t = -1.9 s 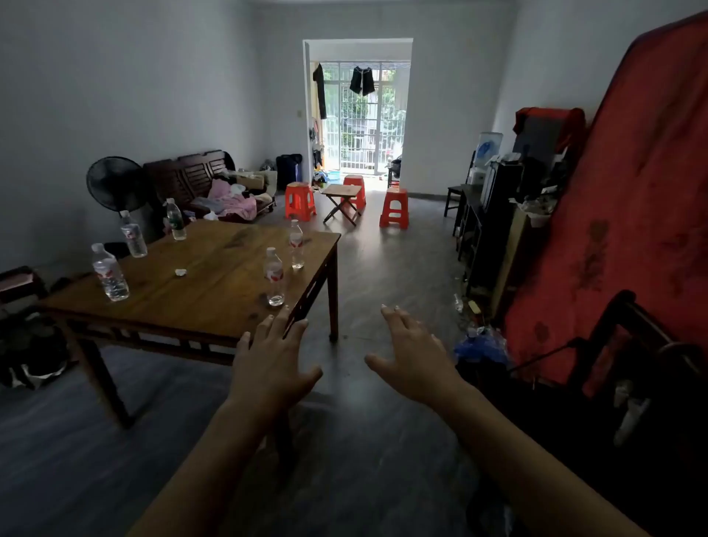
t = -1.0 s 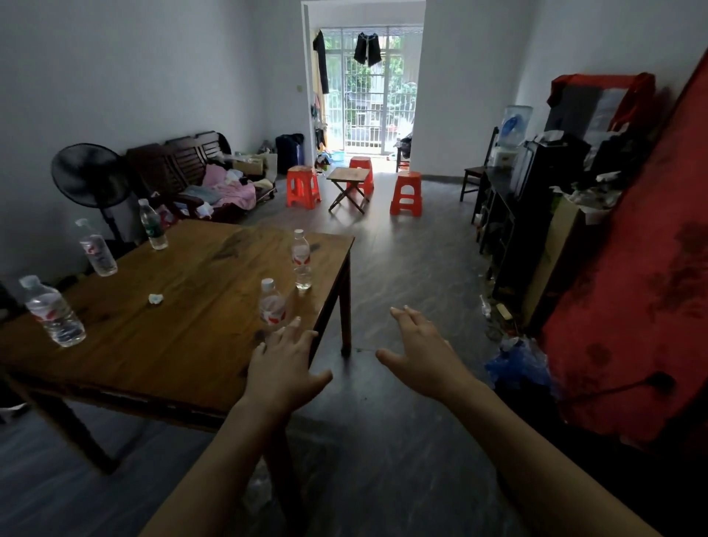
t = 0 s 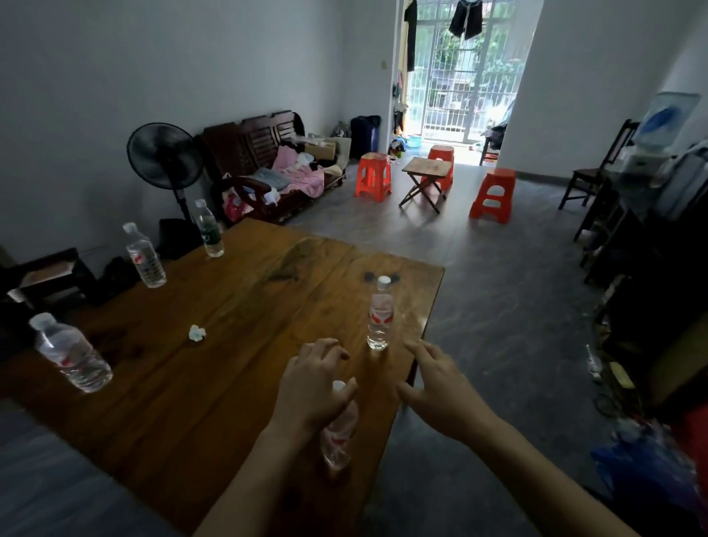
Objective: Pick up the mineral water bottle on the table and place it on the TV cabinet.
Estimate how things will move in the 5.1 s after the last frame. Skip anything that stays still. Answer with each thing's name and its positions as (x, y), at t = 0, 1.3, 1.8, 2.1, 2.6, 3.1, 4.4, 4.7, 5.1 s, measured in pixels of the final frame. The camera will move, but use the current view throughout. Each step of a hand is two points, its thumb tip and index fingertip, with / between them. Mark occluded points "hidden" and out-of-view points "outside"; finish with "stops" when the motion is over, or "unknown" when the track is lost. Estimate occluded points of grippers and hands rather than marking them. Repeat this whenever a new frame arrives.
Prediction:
clear water bottle with white cap and red-white label: (337, 430) (375, 345) (475, 325) (568, 318) (679, 299) (624, 237) (611, 141) (590, 146) (578, 123)
left hand: (358, 374)/(350, 350) (392, 353)/(377, 300) (500, 331)/(482, 281) (596, 324)/(576, 274) (705, 305)/(687, 253) (648, 236)/(636, 204) (620, 138)/(615, 124) (598, 143)/(594, 129) (589, 119)/(583, 111)
right hand: (393, 381)/(404, 335) (423, 380)/(404, 388) (505, 374)/(454, 385) (586, 379)/(525, 383) (687, 353)/(614, 363) (641, 279)/(578, 295) (623, 167)/(587, 183) (604, 164)/(573, 179) (585, 142)/(559, 155)

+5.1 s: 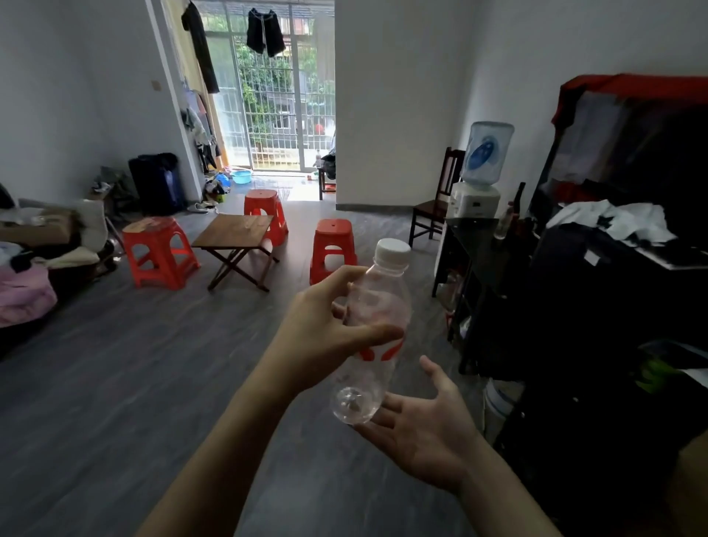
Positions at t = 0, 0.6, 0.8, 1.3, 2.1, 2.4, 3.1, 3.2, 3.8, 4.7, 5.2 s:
clear water bottle with white cap and red-white label: (372, 332) (373, 224) (389, 201) (382, 181) (371, 147) (397, 142) (474, 154) (484, 157) (518, 185) (521, 232) (520, 235)
left hand: (401, 334)/(378, 270) (385, 213)/(375, 187) (400, 191)/(393, 168) (391, 170)/(385, 157) (376, 139)/(374, 128) (401, 134)/(400, 125) (475, 146)/(481, 140) (484, 148)/(491, 142) (516, 175)/(528, 172) (520, 223)/(529, 222) (513, 227)/(531, 224)
right hand: (412, 353)/(351, 397) (406, 236)/(364, 264) (413, 213)/(377, 236) (402, 192)/(376, 209) (386, 159)/(368, 172) (410, 153)/(393, 164) (481, 166)/(464, 175) (490, 169)/(474, 177) (524, 205)/(511, 206) (526, 244)/(516, 250) (524, 235)/(516, 238)

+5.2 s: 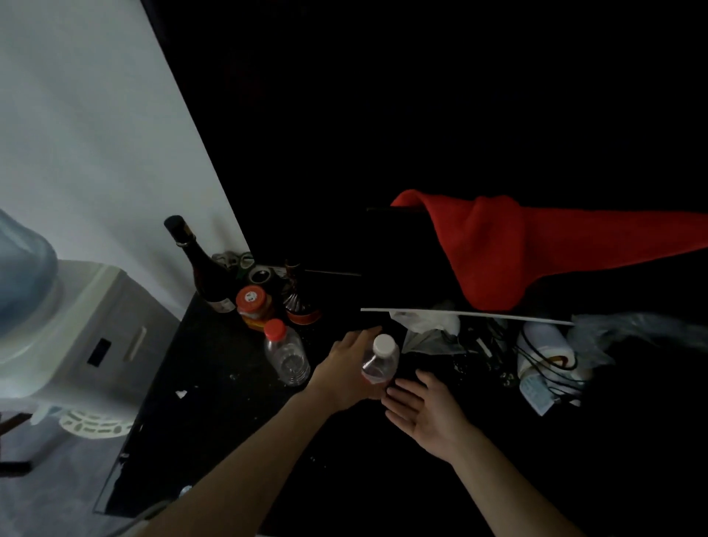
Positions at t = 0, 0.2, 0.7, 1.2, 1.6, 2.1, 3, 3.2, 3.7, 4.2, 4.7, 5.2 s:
left hand: (386, 393)/(379, 327) (366, 393)/(360, 323) (312, 352)/(309, 275) (191, 414)/(204, 319) outside/(127, 484) unknown
right hand: (414, 373)/(391, 385) (426, 365)/(409, 375) (396, 359)/(422, 299) (351, 487)/(397, 380) outside unknown

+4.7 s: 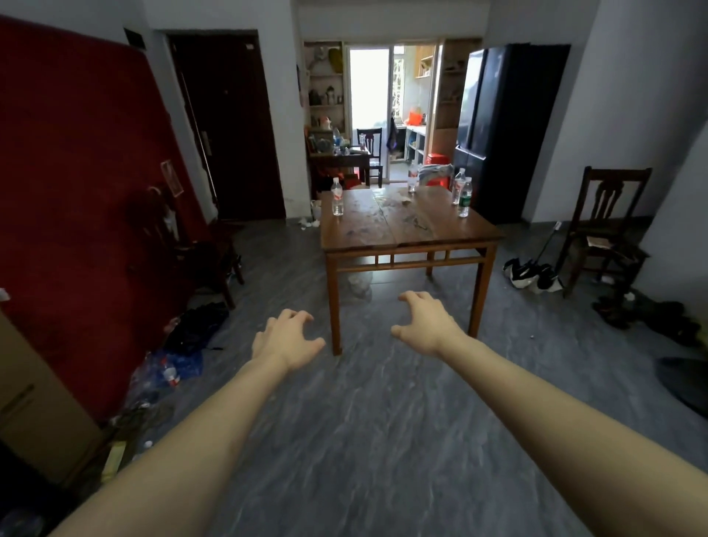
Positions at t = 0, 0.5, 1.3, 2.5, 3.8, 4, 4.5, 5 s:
clear water bottle with white cap and red-white label: (337, 197) (337, 197) (337, 197) (337, 197) (341, 185) (344, 174) (346, 160) (335, 156)
left hand: (323, 338)/(312, 316) (348, 272)/(346, 258) (361, 210)/(358, 204) (343, 192)/(339, 189) (345, 190)/(339, 182) (348, 179)/(342, 170) (348, 166)/(344, 155) (339, 161)/(331, 153)
right hand: (389, 328)/(400, 293) (389, 267)/(398, 248) (380, 211)/(383, 202) (360, 191)/(358, 184) (353, 199)/(354, 201) (352, 191)/(349, 199) (356, 173)/(346, 182) (344, 166)/(334, 180)

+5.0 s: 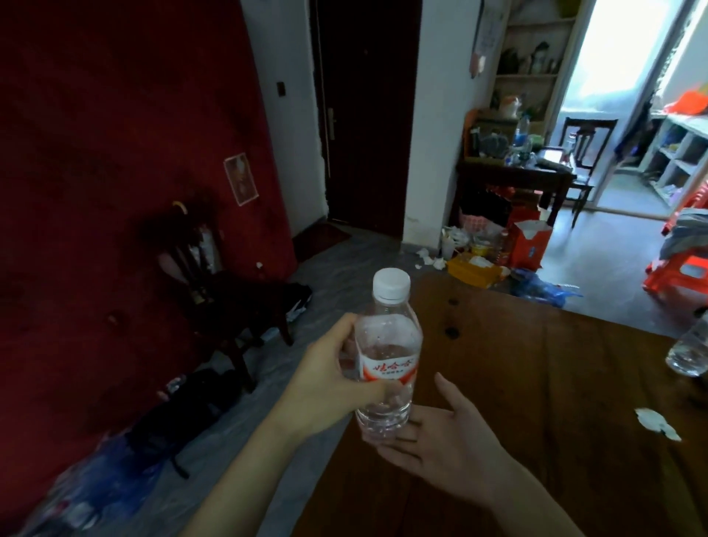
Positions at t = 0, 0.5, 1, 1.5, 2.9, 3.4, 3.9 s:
clear water bottle with white cap and red-white label: (387, 357) (137, 457) hidden hidden hidden hidden hidden
left hand: (396, 390)/(383, 330) (149, 503)/(132, 424) unknown
right hand: (433, 373)/(379, 407) (245, 436)/(190, 504) outside unknown

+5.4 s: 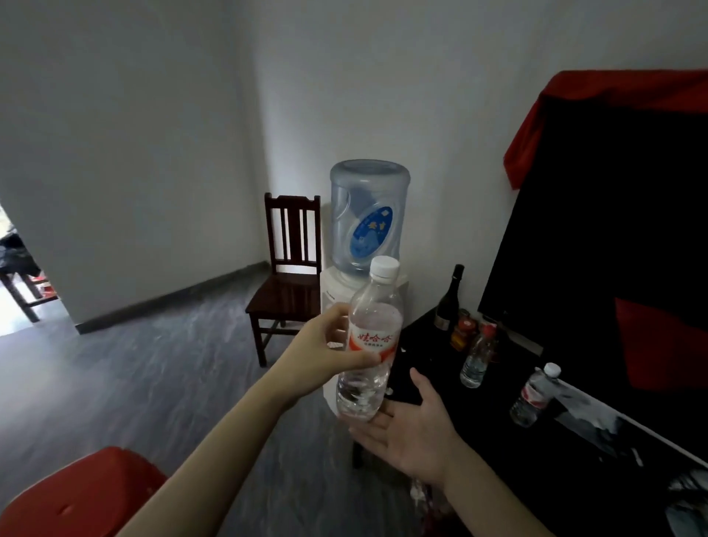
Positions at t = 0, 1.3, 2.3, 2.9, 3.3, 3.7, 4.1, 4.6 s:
clear water bottle with white cap and red-white label: (371, 341) (439, 308) (436, 350) (435, 349) (435, 349) (435, 349) hidden hidden
left hand: (375, 360)/(369, 319) (440, 291)/(448, 277) (437, 332)/(441, 321) (439, 276)/(447, 268) (485, 261)/(502, 241) (556, 297)/(587, 268) (691, 458)/outside unknown
right hand: (405, 370)/(358, 405) (459, 314)/(431, 317) (449, 345)/(440, 349) (460, 284)/(461, 288) (506, 275)/(537, 266) (578, 323)/(639, 316) outside unknown

